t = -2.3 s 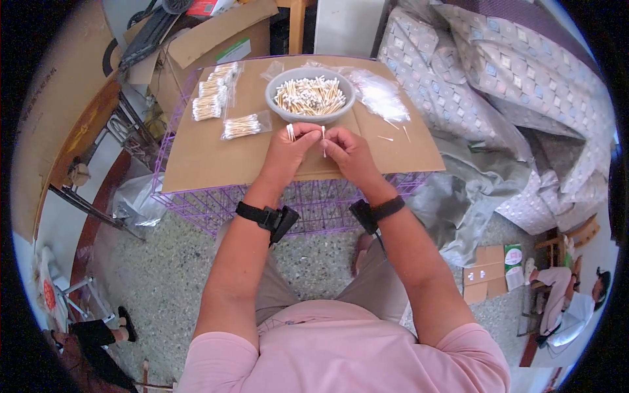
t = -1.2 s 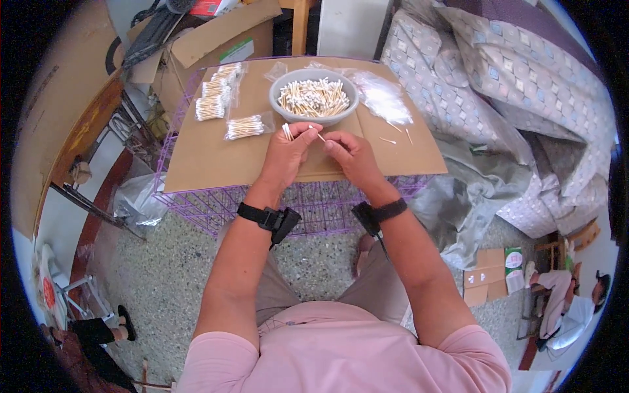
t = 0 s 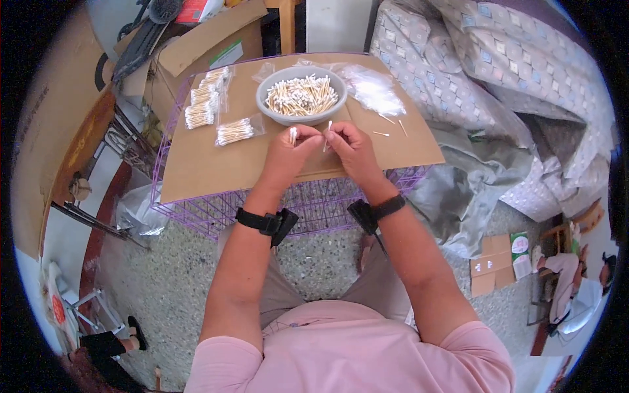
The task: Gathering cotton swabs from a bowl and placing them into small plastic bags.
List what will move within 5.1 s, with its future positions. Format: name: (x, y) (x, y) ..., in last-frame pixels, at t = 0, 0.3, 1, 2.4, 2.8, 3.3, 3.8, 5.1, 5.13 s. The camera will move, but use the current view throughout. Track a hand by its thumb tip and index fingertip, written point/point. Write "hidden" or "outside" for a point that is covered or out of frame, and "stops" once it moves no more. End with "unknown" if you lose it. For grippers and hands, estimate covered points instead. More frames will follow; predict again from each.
small bunch of cotton swabs: (293, 137) (288, 137) (288, 135) (278, 142) (287, 141) (292, 146) (292, 145) (279, 139) (282, 138)
wooden cotton swab: (327, 137) (318, 141) (307, 135) hidden hidden hidden hidden hidden hidden
left hand: (320, 139)/(320, 138) (315, 135)/(318, 132) (313, 133)/(317, 128) (292, 132)/(306, 134) (301, 133)/(316, 132) (304, 137)/(319, 138) (304, 136)/(319, 137) (299, 136)/(306, 140) (300, 134)/(307, 138)
right hand: (328, 137)/(327, 136) (320, 144)/(322, 139) (315, 148)/(317, 143) (394, 366)/outside (286, 122)/(276, 121) (303, 107)/(297, 109) (297, 111)/(296, 109) outside outside

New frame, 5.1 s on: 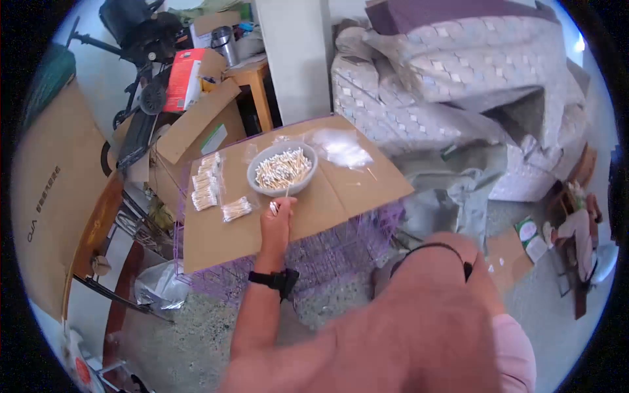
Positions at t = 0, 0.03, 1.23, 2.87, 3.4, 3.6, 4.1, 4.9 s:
small bunch of cotton swabs: (274, 208) (277, 207) (268, 224) (310, 300) (312, 300) (324, 303) (307, 295) (312, 298)
wooden cotton swab: (287, 193) (290, 191) (281, 203) (343, 303) (353, 291) (358, 289) (348, 294) (343, 301)
left hand: (290, 203)/(296, 205) (290, 201)/(297, 203) (282, 215)/(293, 216) (340, 300)/(346, 300) (335, 295)/(343, 290) (346, 300)/(351, 298) (333, 291)/(338, 290) (339, 296)/(344, 293)
right hand: (352, 332)/(261, 320) (362, 344)/(270, 333) (446, 387)/outside (347, 309)/(348, 310) (357, 294)/(362, 290) (360, 294)/(363, 289) (352, 306)/(355, 304) (348, 311)/(347, 311)

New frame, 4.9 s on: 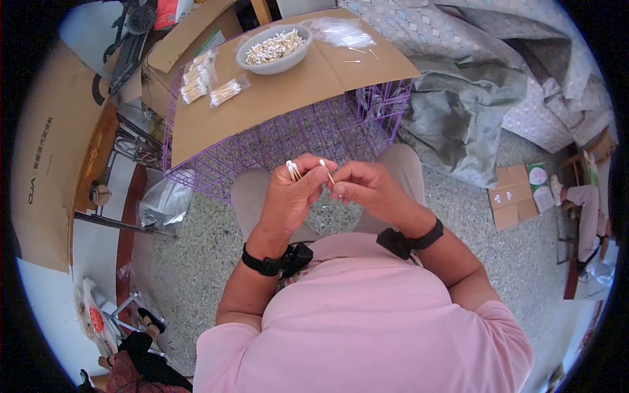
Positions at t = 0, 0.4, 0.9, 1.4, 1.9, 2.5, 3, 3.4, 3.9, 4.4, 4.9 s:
small bunch of cotton swabs: (293, 171) (291, 171) (294, 170) (299, 167) (314, 171) (317, 167) (312, 172) (264, 146) (273, 152) (278, 154) (270, 151)
left hand: (324, 169)/(331, 167) (323, 169)/(330, 166) (320, 165)/(329, 163) (317, 160)/(334, 160) (338, 169)/(345, 173) (330, 162)/(342, 179) (328, 168)/(327, 183) (273, 142)/(285, 152) (279, 149)/(289, 156) (284, 152)/(294, 161) (277, 148)/(288, 157)
right hand: (335, 188)/(334, 190) (335, 188)/(337, 189) (337, 185)/(336, 189) (341, 181)/(341, 185) (338, 187)/(343, 187) (344, 179)/(349, 170) (323, 183)/(305, 157) (321, 108)/(309, 95) (293, 46)/(292, 46) (288, 57)/(297, 55) (289, 50)/(293, 49)

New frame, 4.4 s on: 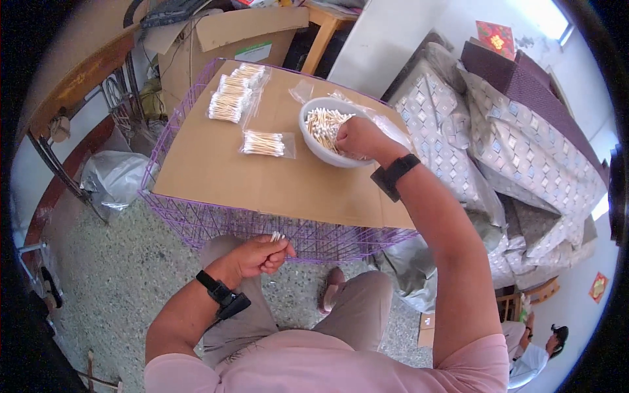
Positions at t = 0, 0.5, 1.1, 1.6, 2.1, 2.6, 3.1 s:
small bunch of cotton swabs: (277, 238) (272, 233) (297, 247) (326, 295) (325, 304) stops
wooden cotton swab: hidden hidden (341, 273) (348, 317) (356, 311) (360, 306) (371, 306)
left hand: (284, 240)/(290, 254) (281, 235)/(288, 249) (316, 247)/(334, 247) (348, 296)/(358, 297) (356, 309)/(358, 303) (353, 307)/(358, 300) (351, 303)/(356, 297)
right hand: (341, 143)/(349, 145) (348, 138)/(352, 138) (340, 281)/(333, 285) (350, 327)/(343, 328) (352, 320)/(348, 317) (364, 314)/(358, 314) (371, 311)/(372, 308)

